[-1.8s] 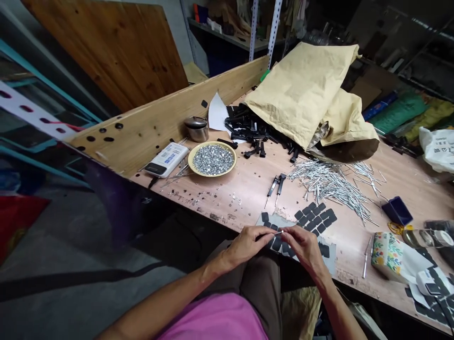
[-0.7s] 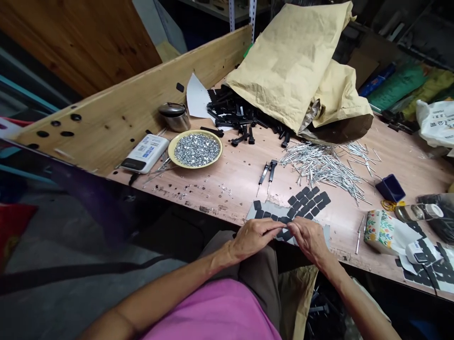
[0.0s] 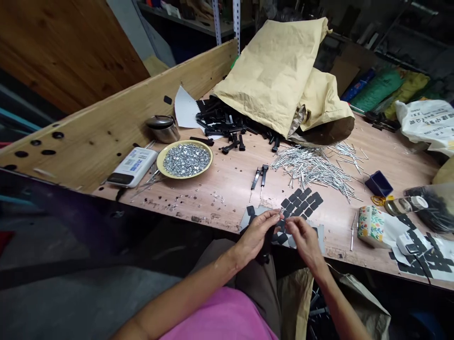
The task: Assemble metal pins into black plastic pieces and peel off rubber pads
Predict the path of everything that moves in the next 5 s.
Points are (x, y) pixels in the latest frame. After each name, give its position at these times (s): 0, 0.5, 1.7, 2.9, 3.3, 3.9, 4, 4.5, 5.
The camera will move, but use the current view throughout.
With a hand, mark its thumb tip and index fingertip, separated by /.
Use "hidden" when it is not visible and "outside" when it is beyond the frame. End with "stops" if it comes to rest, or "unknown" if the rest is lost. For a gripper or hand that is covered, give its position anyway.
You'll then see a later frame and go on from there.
black plastic piece with metal pin: (270, 232) (320, 215) (320, 219) (326, 237) hidden hidden hidden hidden hidden
black plastic piece with metal pin: (255, 180) (255, 180) (255, 180) (255, 180) (255, 180) (252, 181) (250, 177) (199, 219) (189, 235)
left hand: (282, 217)/(282, 215) (277, 218)/(274, 205) (255, 217)/(256, 206) (256, 216)/(258, 205) (254, 212)/(257, 201) (242, 198)/(251, 200) (238, 188)/(247, 191) (197, 196)/(209, 199) (198, 201)/(206, 204)
right hand: (289, 221)/(285, 225) (317, 208)/(313, 210) (315, 206)/(313, 210) (314, 225)/(314, 230) (320, 235)/(313, 229) (259, 174)/(254, 178) (259, 174)/(254, 178) (226, 203)/(225, 207) (226, 195)/(223, 196)

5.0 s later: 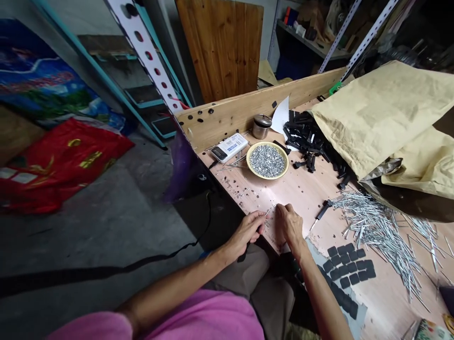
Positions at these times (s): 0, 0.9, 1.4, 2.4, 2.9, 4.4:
black plastic piece with metal pin: (248, 242) (279, 227) (309, 252) (320, 273) (322, 293) (335, 298)
left hand: (269, 216)/(269, 218) (292, 221)/(288, 221) (317, 259)/(316, 253) (325, 284)/(320, 274) (322, 296)/(321, 292) (329, 300)/(337, 298)
right hand: (281, 214)/(277, 212) (297, 216)/(298, 218) (322, 254)/(326, 253) (329, 281)/(321, 272) (335, 304)/(322, 293) (346, 309)/(338, 303)

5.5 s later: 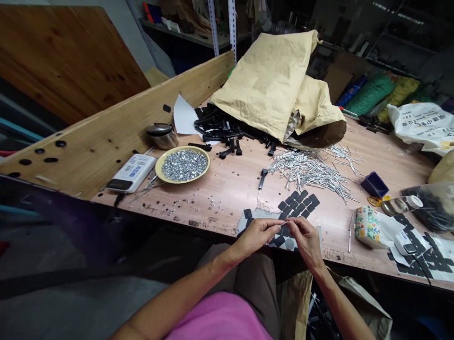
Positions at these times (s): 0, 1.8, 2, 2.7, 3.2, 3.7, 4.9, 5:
black plastic piece with metal pin: (282, 223) (325, 202) (349, 217) (364, 227) (354, 282) (306, 238) (300, 242) (300, 239)
left hand: (283, 226)/(288, 223) (331, 198)/(334, 193) (356, 216)/(360, 210) (372, 230)/(374, 228) (370, 303)/(362, 287) (309, 248)/(314, 241) (300, 247)/(307, 248) (295, 244)/(305, 241)
right hand: (289, 221)/(283, 222) outside/(443, 305) outside outside (390, 291)/(374, 277) (318, 241)/(310, 236) (307, 246)/(301, 244) (306, 243)/(300, 243)

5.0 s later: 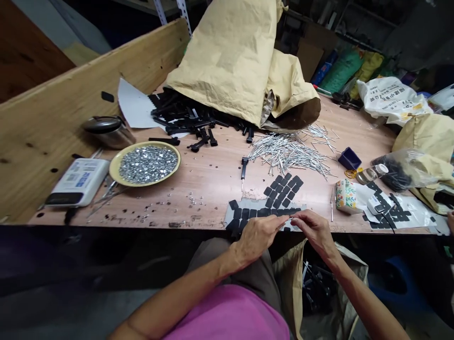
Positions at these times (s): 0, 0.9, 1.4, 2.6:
black plastic piece with metal pin: (287, 217) (280, 214) (273, 218) (310, 187)
left hand: (283, 223)/(292, 219) (281, 217)/(288, 214) (286, 216)/(286, 215) (254, 209)/(254, 198)
right hand: (293, 220)/(288, 221) (292, 206)/(286, 208) (295, 205)/(293, 216) (297, 190)/(293, 195)

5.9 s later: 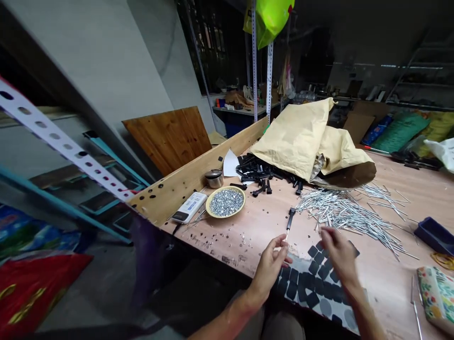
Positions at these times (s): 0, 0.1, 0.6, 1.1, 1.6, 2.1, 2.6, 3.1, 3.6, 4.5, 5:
black plastic piece with metal pin: (290, 220) (290, 220) (285, 214) (273, 224) (289, 248) (234, 260) (232, 246) (243, 242) (251, 244) (260, 248) (260, 249)
left hand: (289, 244)/(286, 236) (284, 241)/(281, 235) (271, 223)/(271, 222) (275, 218)/(277, 219) (275, 248)/(273, 243) (245, 251)/(246, 254) (235, 239)/(239, 239) (244, 236)/(252, 240) (252, 242)/(260, 242) (259, 251)/(266, 244) (261, 248)/(268, 244)

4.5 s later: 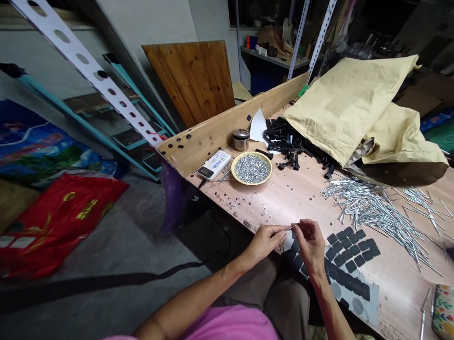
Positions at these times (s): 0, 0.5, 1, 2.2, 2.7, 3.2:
black plastic piece with metal pin: (287, 229) (287, 230) (290, 237) (298, 239) (308, 242) (309, 243)
left hand: (287, 232)/(293, 226) (292, 231)/(294, 226) (292, 239)/(295, 240) (292, 241)/(302, 238) (307, 243)/(313, 242) (309, 246)/(316, 244)
right hand: (294, 226)/(298, 223) (295, 234)/(291, 228) (298, 236)/(294, 236) (303, 240)/(299, 243) (318, 242)/(310, 243) (321, 245)/(312, 244)

